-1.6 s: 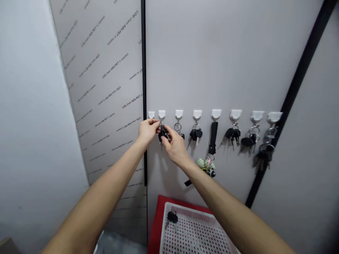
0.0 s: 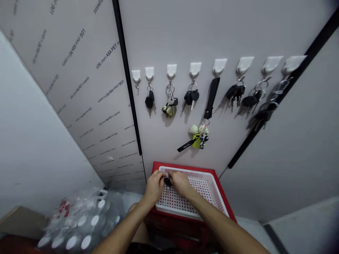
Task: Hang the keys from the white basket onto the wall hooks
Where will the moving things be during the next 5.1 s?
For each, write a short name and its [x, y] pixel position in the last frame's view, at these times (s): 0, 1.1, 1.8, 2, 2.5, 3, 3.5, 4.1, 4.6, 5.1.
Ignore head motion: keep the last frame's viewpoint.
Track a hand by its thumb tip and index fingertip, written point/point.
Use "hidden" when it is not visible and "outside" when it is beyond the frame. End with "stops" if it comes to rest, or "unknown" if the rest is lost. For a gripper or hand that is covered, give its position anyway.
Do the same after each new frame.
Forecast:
small black key bunch: [167, 181] [142, 114] [135, 96] [137, 97] [137, 97] [137, 97] [137, 97] [137, 97] [137, 91] [135, 67]
black-headed key bunch: [150, 100] [150, 100] [150, 100] [150, 100] [150, 100] [150, 100] [150, 100] [150, 100] [149, 96] [140, 61]
key bunch with olive charm: [170, 106] [170, 106] [170, 106] [170, 106] [170, 106] [170, 106] [170, 106] [170, 106] [165, 103] [167, 89]
left hand: [162, 179]/[167, 178] [139, 105]/[140, 107] [131, 92]/[133, 92] [136, 116]/[138, 115] [177, 184]/[180, 184] [171, 182]/[175, 179] [180, 113]/[156, 75] [148, 104]/[139, 90] [150, 100]/[147, 93] [142, 69]/[144, 73]
right hand: [172, 177]/[169, 178] [145, 123]/[141, 108] [136, 110]/[135, 100] [149, 133]/[145, 123] [188, 184]/[182, 181] [183, 184]/[177, 181] [215, 108]/[243, 62] [184, 116]/[181, 109] [163, 106]/[166, 96] [166, 68]/[164, 70]

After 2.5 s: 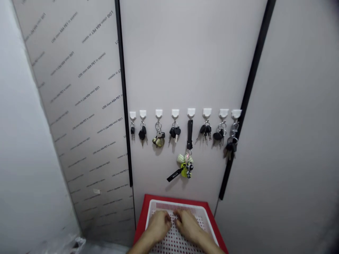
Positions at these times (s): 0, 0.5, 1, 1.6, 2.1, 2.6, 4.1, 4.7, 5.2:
small black key bunch: [133, 131] [133, 131] [133, 131] [133, 131] [133, 127] [132, 114] [163, 225] [163, 225] hidden
black-headed key bunch: [142, 133] [142, 133] [142, 133] [142, 133] [142, 131] [136, 112] [167, 238] [167, 238] hidden
key bunch with olive charm: [159, 139] [159, 139] [159, 139] [159, 139] [154, 137] [154, 129] [178, 231] [178, 231] hidden
black and silver key bunch: [175, 132] [175, 132] [175, 132] [175, 132] [175, 132] hidden [176, 130] [177, 163] [175, 212]
black strap keychain with green charms: [187, 159] [187, 159] [187, 159] [187, 159] [187, 159] [187, 159] [185, 158] [188, 198] [186, 204]
left hand: [168, 221]/[171, 222] [161, 219]/[166, 215] [160, 150]/[146, 123] [140, 138]/[134, 127] [143, 134]/[140, 128] [137, 115]/[139, 116] [180, 131]/[176, 130] [182, 169]/[182, 166] [177, 215]/[178, 210]
right hand: [179, 220]/[173, 217] [174, 221]/[168, 217] [182, 147]/[195, 120] [168, 149]/[166, 143] [152, 139]/[155, 131] [153, 116]/[153, 116] [188, 133]/[188, 136] [190, 160]/[185, 162] unknown

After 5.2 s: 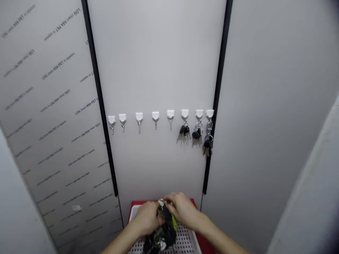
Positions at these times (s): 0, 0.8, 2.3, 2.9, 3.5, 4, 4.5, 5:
black strap keychain with green charms: [169, 205] [167, 212] stops
bunch of several black keys: [184, 131] [187, 117] hidden hidden hidden hidden hidden hidden
black keys on large ring: [197, 133] [201, 121] hidden hidden hidden hidden hidden hidden
key bunch with metal clasp: [208, 143] [208, 143] [213, 130] [181, 212] hidden hidden hidden hidden
left hand: [161, 218]/[163, 212] [187, 116]/[187, 120] [161, 232]/[167, 229] [160, 234]/[165, 232] [156, 179]/[158, 194] [159, 157]/[164, 180] [158, 159]/[162, 183] [159, 163]/[162, 188]

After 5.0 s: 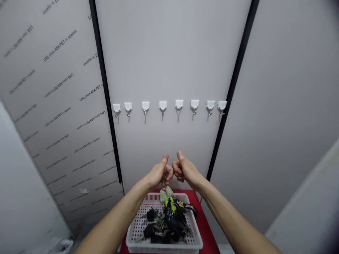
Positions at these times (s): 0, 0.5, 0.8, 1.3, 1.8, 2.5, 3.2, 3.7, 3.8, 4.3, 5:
key bunch with metal clasp: hidden hidden hidden hidden hidden hidden hidden [174, 207] [175, 206] [185, 187] [218, 131]
left hand: [166, 154]/[168, 179] [166, 213]/[167, 202] [163, 220]/[165, 209] [161, 207]/[163, 208] [156, 204]/[159, 202] [149, 219]/[155, 214] [165, 229]/[164, 226] [165, 202]/[167, 205] [165, 197]/[166, 200] [183, 170]/[183, 168] [211, 148]/[210, 140]
right hand: [177, 151]/[181, 172] [173, 200]/[170, 194] [172, 209]/[168, 200] [173, 208]/[172, 212] [173, 209]/[171, 204] [170, 213]/[169, 213] [175, 225]/[174, 221] [177, 206]/[177, 208] [177, 202]/[178, 204] [184, 173]/[181, 172] [220, 116]/[220, 121]

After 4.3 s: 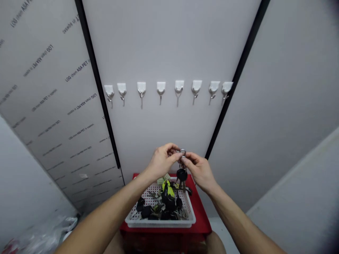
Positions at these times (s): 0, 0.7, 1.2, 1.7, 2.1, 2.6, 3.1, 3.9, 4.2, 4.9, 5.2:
black keys on large ring: hidden hidden hidden hidden hidden [169, 189] [178, 172] [210, 104] [206, 109] [209, 110] [209, 110]
key bunch with metal clasp: [182, 171] [221, 115] [222, 121] [217, 124] stops
left hand: [180, 155]/[181, 153] [212, 133]/[210, 124] [210, 146]/[211, 136] [161, 207]/[164, 202] [161, 208]/[162, 204] [169, 194]/[168, 179] [177, 178]/[178, 169] unknown
right hand: [182, 158]/[179, 157] [223, 98]/[223, 104] [226, 115]/[225, 113] [175, 204]/[171, 201] [170, 205]/[168, 197] [171, 182]/[171, 187] [182, 165]/[182, 170] [222, 94]/[220, 98] [217, 100]/[214, 99] [178, 202]/[174, 203] [173, 216]/[171, 216]

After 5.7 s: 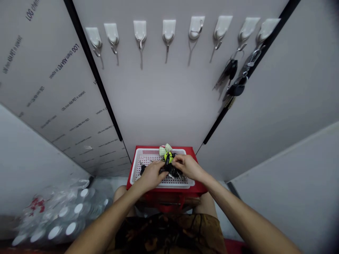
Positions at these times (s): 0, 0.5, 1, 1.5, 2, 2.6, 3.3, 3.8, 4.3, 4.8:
bunch of several black keys: [172, 169] [176, 166] [185, 138] [222, 48] [210, 59] [211, 63] stops
left hand: [167, 174]/[169, 168] [170, 165]/[173, 165] [186, 145]/[187, 134] [221, 46]/[219, 46] [204, 69]/[200, 68] [167, 167]/[170, 164] [165, 171]/[170, 169] [165, 170]/[170, 169] [165, 168]/[169, 165] [182, 127]/[185, 127]
right hand: [174, 164]/[173, 167] [179, 159]/[180, 162] [193, 130]/[191, 133] [237, 30]/[230, 35] [228, 47]/[220, 46] [184, 176]/[179, 174] [174, 179]/[171, 180] unknown

